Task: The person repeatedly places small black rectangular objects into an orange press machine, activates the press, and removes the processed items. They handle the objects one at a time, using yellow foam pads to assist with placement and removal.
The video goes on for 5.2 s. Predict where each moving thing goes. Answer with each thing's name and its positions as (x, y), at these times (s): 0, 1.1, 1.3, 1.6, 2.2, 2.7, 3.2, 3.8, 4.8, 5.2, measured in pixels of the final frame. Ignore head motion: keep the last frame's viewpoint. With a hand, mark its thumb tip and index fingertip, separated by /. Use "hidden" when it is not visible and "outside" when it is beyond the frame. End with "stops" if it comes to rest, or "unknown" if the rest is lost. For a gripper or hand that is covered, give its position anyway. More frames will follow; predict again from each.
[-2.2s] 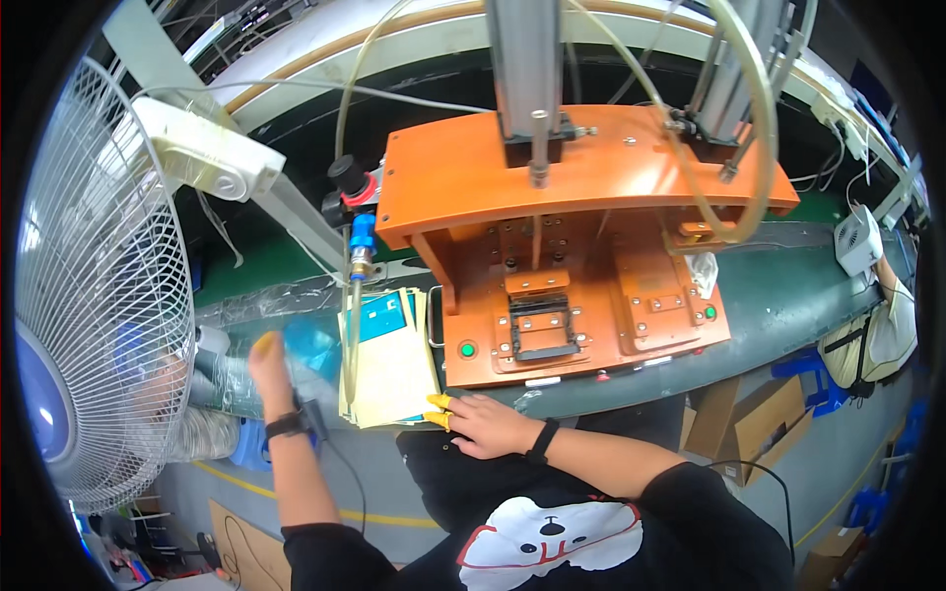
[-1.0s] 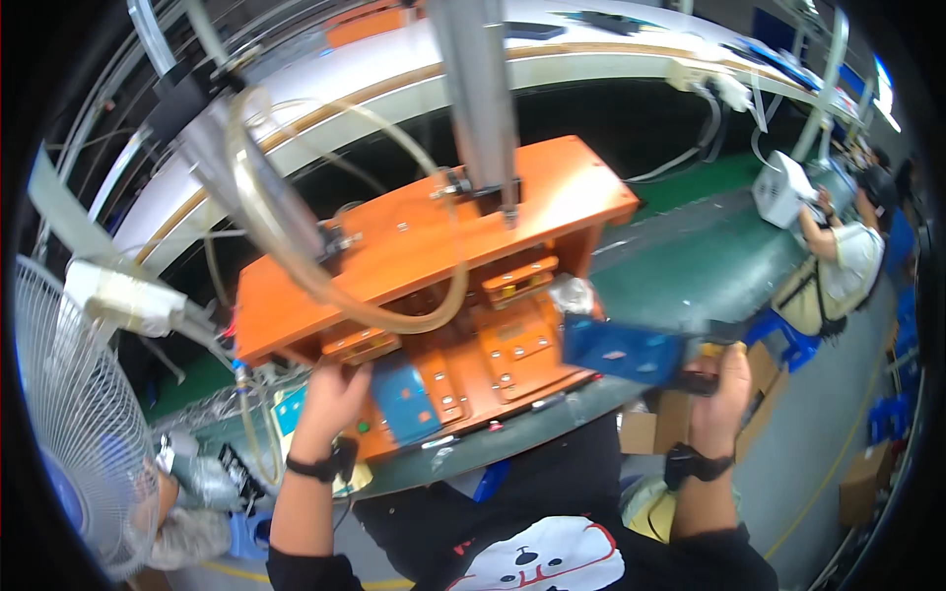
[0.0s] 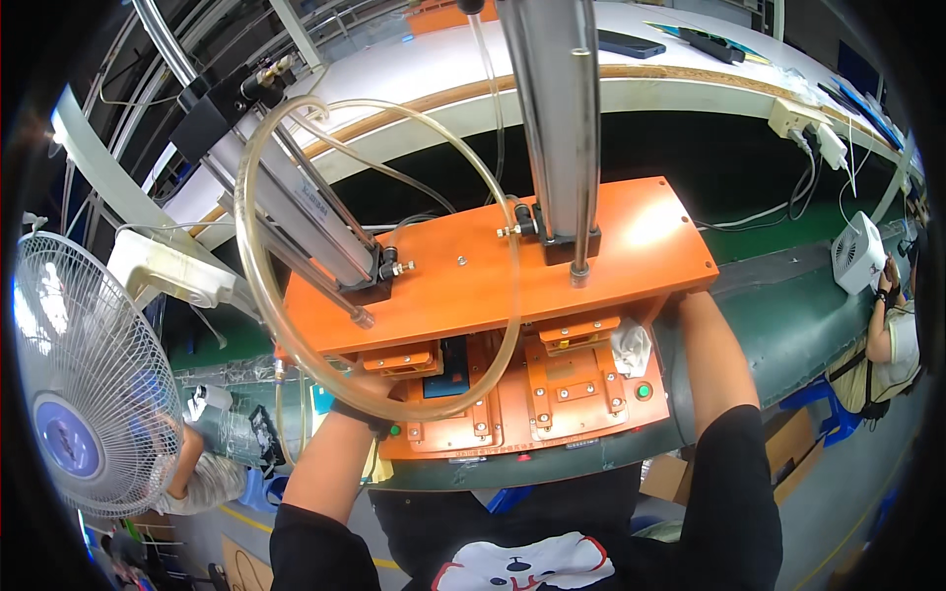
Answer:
black plastic phone frame: hidden (485, 423) (464, 391) (450, 364) (471, 372) (471, 372) (471, 372) (471, 372) (456, 373) (457, 383)
yellow backing sheet: (349, 421) (349, 421) (349, 421) (346, 421) (330, 445) (335, 472) (364, 507) (628, 491) hidden hidden
blue adhesive film: (445, 372) (417, 372) hidden hidden hidden hidden hidden hidden hidden hidden
blue adhesive film: (322, 399) (322, 399) (322, 399) (322, 399) (321, 427) (323, 454) (339, 472) (412, 503) (419, 472) (421, 462)
left hand: (415, 344)/(411, 328) (394, 454)/(368, 431) (412, 467)/(377, 441) (388, 464)/(376, 450) (344, 494)/(338, 487) (378, 525)/(368, 517) (399, 515)/(377, 491) (379, 502)/(384, 489) (442, 498)/(442, 483) (399, 432)/(400, 414)
right hand: (652, 255)/(662, 238) (521, 512)/(498, 506) (473, 461)/(467, 460) (446, 439)/(449, 421) (408, 499)/(395, 463) (379, 492)/(389, 466) (403, 510)/(411, 506) (664, 478)/(661, 468) (482, 464)/(475, 437) (484, 437)/(481, 431)

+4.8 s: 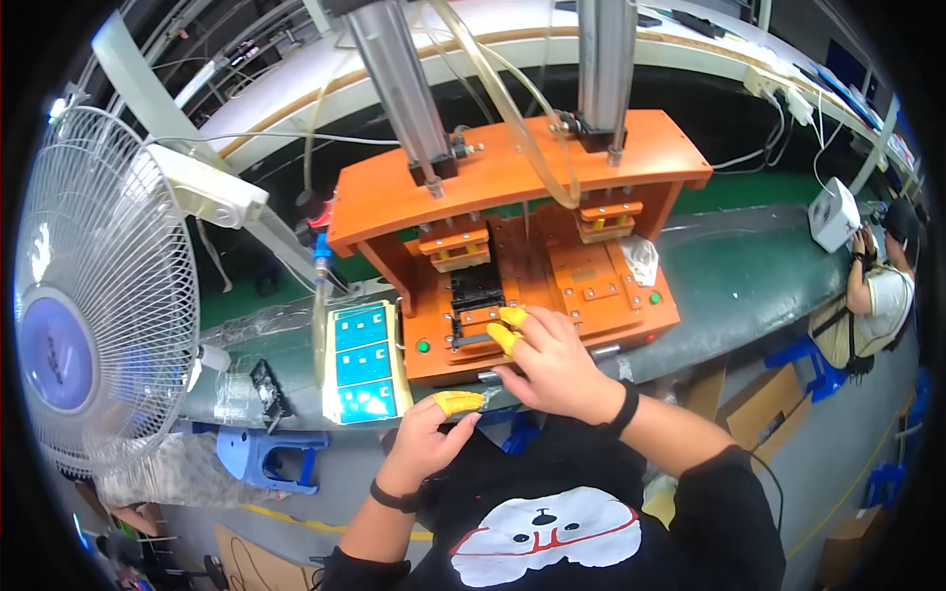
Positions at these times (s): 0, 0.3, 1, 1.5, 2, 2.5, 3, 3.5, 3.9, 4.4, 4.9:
black plastic phone frame: (477, 293) (484, 295) (739, 318) (718, 280) (699, 233) hidden hidden hidden hidden hidden hidden
black plastic phone frame: (269, 393) (269, 393) (269, 393) (269, 393) (269, 393) (269, 393) (274, 397) (325, 429) (436, 434) (474, 315) (478, 305)
blue adhesive film: (454, 387) (452, 378) (468, 284) (471, 287) (477, 284) (477, 284) (477, 284) (477, 284) (477, 284) hidden hidden
left hand: (474, 417)/(473, 400) (425, 353)/(424, 335) (448, 251)/(444, 237) (449, 259)/(447, 243) (421, 367)/(427, 348) (340, 410)/(333, 397) (287, 432)/(278, 424) (316, 487)/(309, 474) (395, 501)/(394, 490) (463, 377)/(471, 357) (479, 356)/(480, 302)
right hand: (515, 372)/(509, 340) (525, 329)/(525, 318) (759, 372)/(754, 362) (740, 324)/(734, 318) (715, 250)/(707, 250) (685, 242)/(680, 242) (715, 297)/(711, 293) (703, 301)/(702, 296) (696, 304)/(695, 301) stops

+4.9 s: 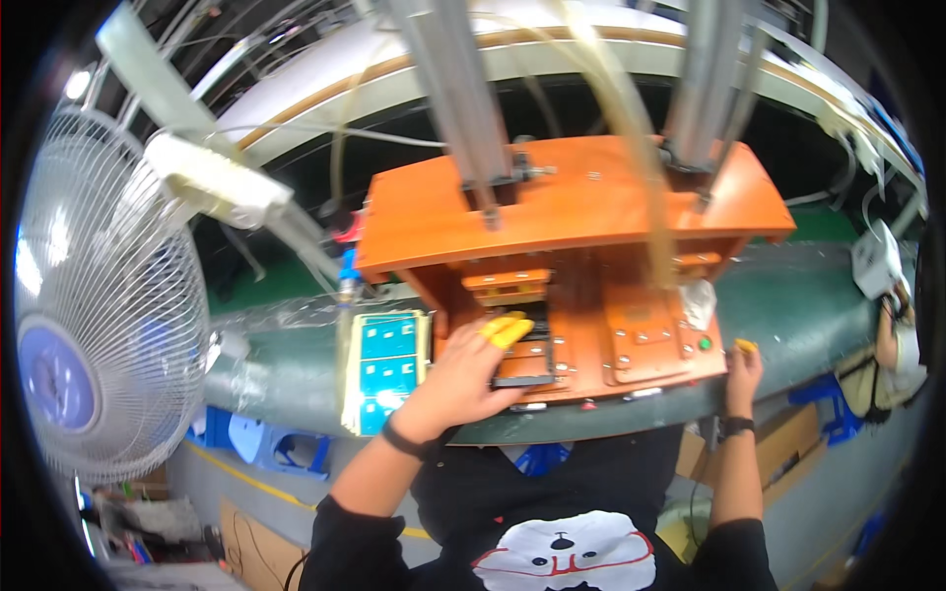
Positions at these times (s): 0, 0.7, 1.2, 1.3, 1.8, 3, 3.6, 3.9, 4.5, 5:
black plastic phone frame: (523, 337) (520, 331) (520, 331) (520, 331) (520, 331) (520, 331) (520, 331) (527, 326) (796, 354) (752, 316)
blue adhesive film: (381, 412) (381, 412) (381, 412) (381, 412) (381, 412) (351, 391) (389, 489) (474, 435) (514, 311) (522, 309)
left hand: (517, 387)/(525, 330) (476, 404)/(462, 365) (480, 409)/(465, 377) (481, 409)/(466, 377) (432, 432)/(416, 412) (323, 389)/(322, 384) (360, 485)/(362, 468) (437, 408)/(444, 390) (495, 265)/(496, 237) (512, 266)/(505, 237)
right hand: (736, 347)/(736, 342) (740, 345)/(739, 341) (737, 346)/(736, 341) (733, 346)/(733, 340) (667, 440)/(663, 436) (459, 463)/(453, 440) (533, 413)/(530, 389) (554, 377)/(556, 371) (811, 421)/(808, 408) (767, 366)/(759, 358)

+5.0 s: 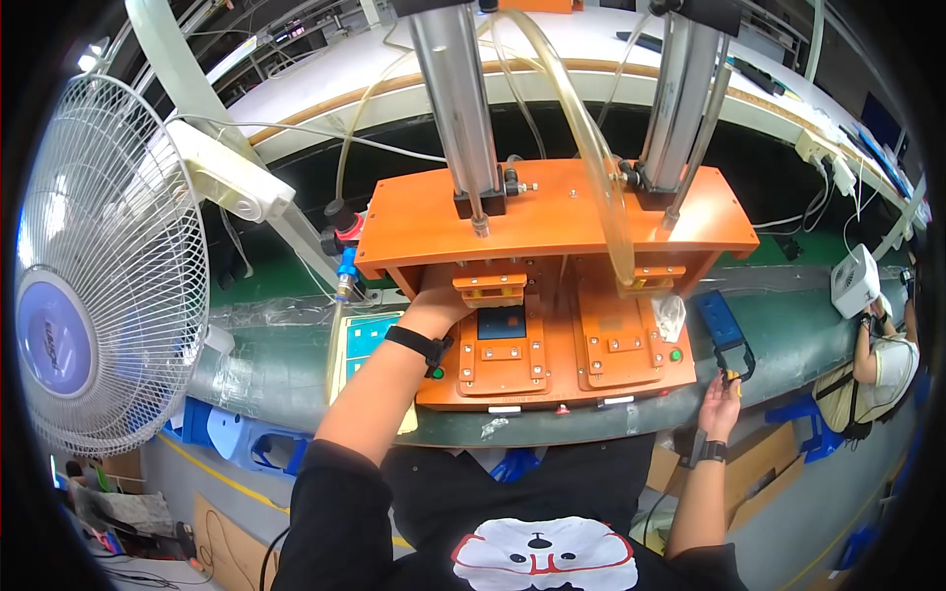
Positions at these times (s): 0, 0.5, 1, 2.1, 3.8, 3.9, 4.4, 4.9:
black phone frame with blue film: hidden hidden hidden hidden (298, 345) (308, 340) (316, 333) (315, 336)
left hand: (494, 278)/(488, 250) (503, 381)/(495, 340) (471, 431)/(468, 385) (344, 288)/(338, 276) (319, 374)/(283, 367) (327, 376)/(291, 362) (338, 374)/(300, 360) (331, 371)/(303, 355)
right hand: (741, 381)/(733, 374) (737, 379)/(729, 374) (742, 378)/(733, 371) (740, 377)/(736, 378) (730, 374)/(728, 373) (730, 376)/(729, 373) (725, 367)/(720, 367) (702, 362)/(694, 369)

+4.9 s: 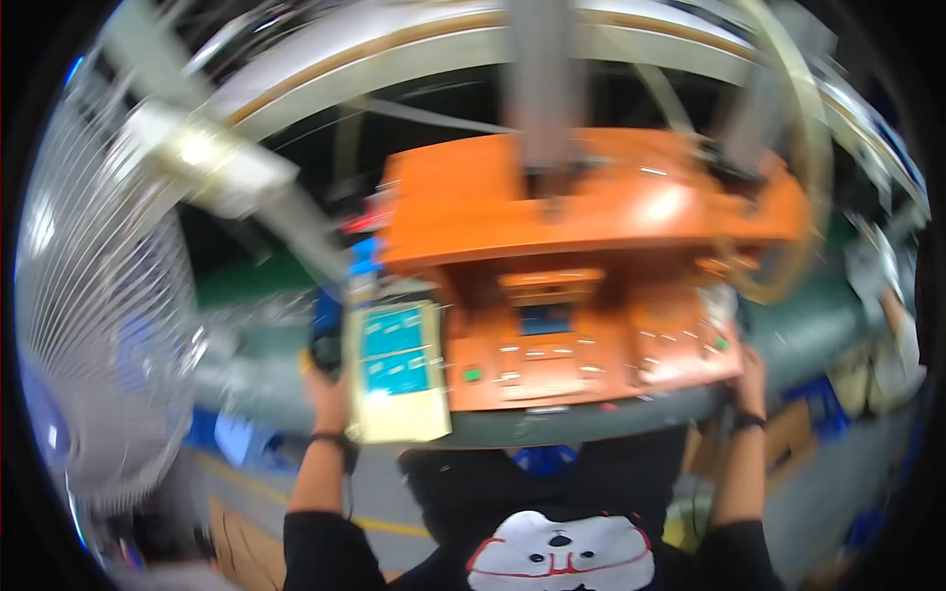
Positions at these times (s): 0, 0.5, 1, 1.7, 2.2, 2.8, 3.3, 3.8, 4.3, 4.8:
black plastic phone frame: hidden hidden hidden (766, 280) (637, 411) (551, 309) (545, 313) (557, 324) stops
blue adhesive film: (396, 372) (396, 372) (396, 372) (396, 372) (396, 372) (396, 372) (396, 372) (396, 372) (398, 363) (402, 433)
left hand: (346, 365)/(314, 349) (327, 359)/(297, 349) (331, 426)/(322, 423) (493, 464)/(482, 458) (517, 471)/(510, 461) (499, 486)/(494, 472) (496, 497)/(506, 474) (446, 387)/(419, 358) (420, 367)/(401, 349) (272, 379)/(267, 371)
right hand: (736, 346)/(727, 353) (732, 345)/(727, 358) (711, 253)/(715, 233) (785, 286)/(783, 277) (678, 510)/(684, 497) (559, 384)/(563, 367) (537, 404)/(533, 346) (467, 439)/(469, 385) (450, 466)/(447, 436) (451, 475)/(448, 445)

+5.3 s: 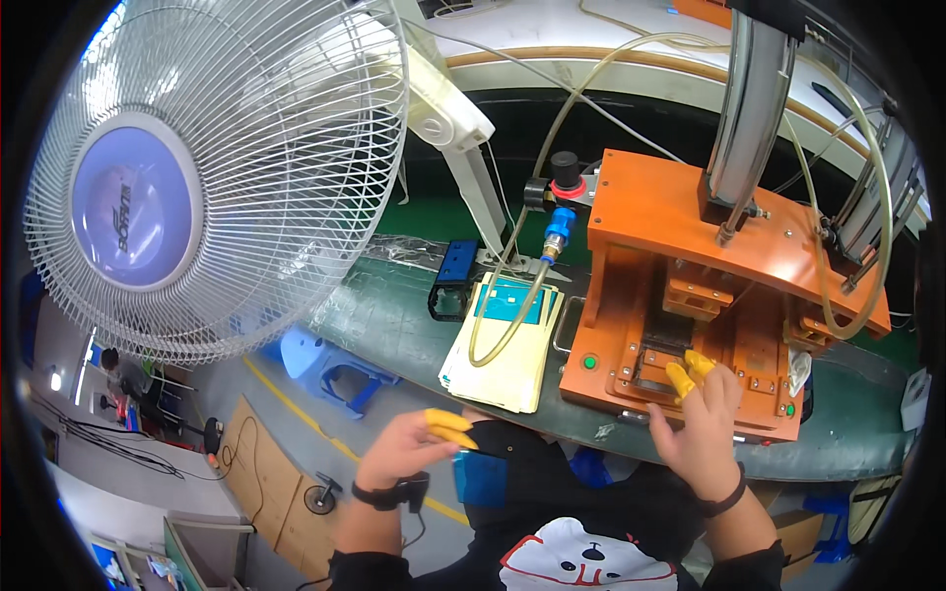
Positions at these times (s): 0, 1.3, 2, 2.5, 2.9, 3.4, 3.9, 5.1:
black plastic phone frame: (664, 340) (836, 416) (826, 404) (824, 401) (828, 399) (825, 404) (820, 392) (815, 376)
blue adhesive film: (480, 477) (638, 314) (647, 326) (666, 326) stops
left hand: (455, 451)/(465, 426) (625, 288)/(621, 268) (644, 306)/(636, 288) (649, 363)/(645, 311) (645, 378)/(642, 328) (633, 377)/(633, 336) (614, 374)/(623, 337) (615, 375)/(624, 343)
right hand: (661, 410)/(673, 373) (830, 480)/(830, 467) (819, 457)/(819, 445) (818, 456)/(817, 442) (825, 447)/(821, 433) (821, 445)/(819, 435) (823, 436)/(818, 429) (788, 413)/(806, 410)

